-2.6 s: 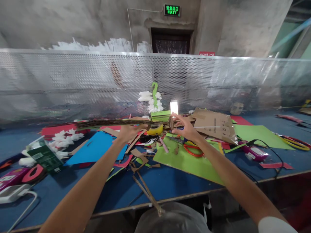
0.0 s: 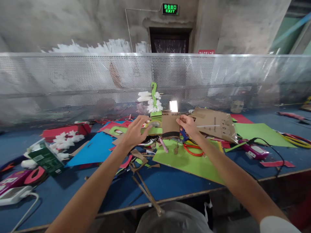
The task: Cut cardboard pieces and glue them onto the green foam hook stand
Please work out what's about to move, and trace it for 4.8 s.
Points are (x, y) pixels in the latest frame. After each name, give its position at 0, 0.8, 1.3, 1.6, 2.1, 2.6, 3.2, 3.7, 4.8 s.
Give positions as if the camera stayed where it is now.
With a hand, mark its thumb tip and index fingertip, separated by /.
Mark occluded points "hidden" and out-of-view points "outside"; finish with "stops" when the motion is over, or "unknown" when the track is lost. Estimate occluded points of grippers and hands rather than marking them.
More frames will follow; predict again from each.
green foam hook with cardboard base: (155, 131) (150, 142) (149, 142) (149, 142) (155, 127) (139, 122) stops
left hand: (151, 127)/(153, 121) (156, 126)/(159, 118) (156, 126)/(158, 118) (156, 126)/(159, 118) (157, 133)/(159, 117) (162, 135)/(162, 117) (162, 136)/(163, 119) (166, 136)/(159, 116) (166, 137)/(159, 115)
right hand: (175, 119)/(178, 121) (167, 126)/(169, 127) (168, 125)/(169, 127) (167, 126)/(169, 126) (175, 117)/(179, 120) stops

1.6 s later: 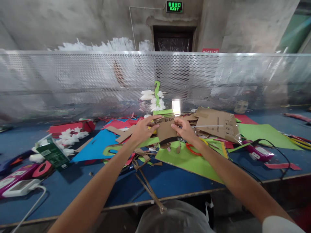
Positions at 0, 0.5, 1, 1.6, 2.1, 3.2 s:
green foam hook with cardboard base: (152, 140) (158, 125) (142, 120) stops
left hand: (159, 125)/(162, 117) (160, 132)/(162, 116) (164, 134)/(165, 116) (165, 135)/(166, 118) (169, 135)/(162, 114) (169, 135)/(163, 114)
right hand: (170, 125)/(171, 125) (178, 116)/(182, 119) stops

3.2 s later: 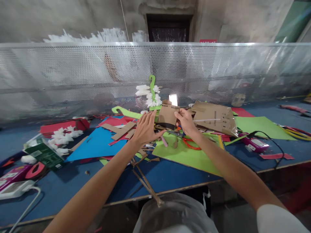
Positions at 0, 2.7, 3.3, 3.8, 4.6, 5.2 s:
green foam hook with cardboard base: (139, 116) (154, 108) (144, 119) (131, 113) (134, 115) (136, 116)
left hand: (166, 131)/(158, 109) (136, 123)/(135, 120) (145, 117)/(143, 122) (134, 112)/(131, 117) (138, 114)/(137, 118) (140, 114)/(137, 119)
right hand: (173, 112)/(176, 114) (176, 113)/(178, 109) (170, 118)/(172, 116) (186, 123)/(182, 123) (182, 131)/(178, 126) (182, 134)/(178, 125)

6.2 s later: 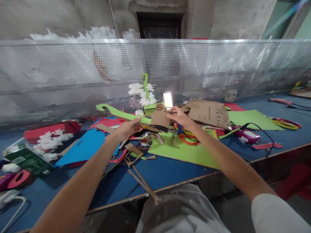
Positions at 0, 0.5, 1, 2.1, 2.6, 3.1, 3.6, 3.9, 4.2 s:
green foam hook with cardboard base: (141, 120) (141, 120) (136, 117) (125, 116) stops
large printed cardboard sheet: (208, 113) (208, 113) (210, 113) (206, 101) (201, 116) (196, 131) (191, 146) stops
left hand: (141, 117)/(143, 121) (141, 118)/(143, 121) (139, 116)/(138, 120) (127, 115)/(127, 117) (128, 115)/(126, 117) (128, 115)/(128, 117) stops
right hand: (166, 115)/(170, 112) (167, 114)/(173, 112) (188, 121)/(189, 115) (236, 93)/(225, 90) unknown

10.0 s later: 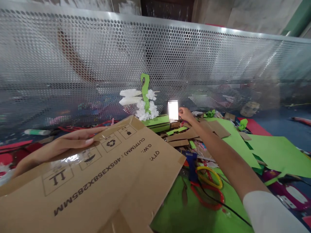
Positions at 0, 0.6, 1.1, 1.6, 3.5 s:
large printed cardboard sheet: (100, 181) (99, 178) (100, 176) (100, 176) (111, 200)
left hand: (99, 140)/(116, 127) (98, 139)/(114, 128) (99, 140)/(112, 130) (99, 137)/(109, 129) (78, 114)/(101, 112)
right hand: (179, 114)/(177, 111) (179, 115)/(177, 111) (178, 115)/(177, 113) (177, 116)/(177, 113) (176, 126)/(172, 133)

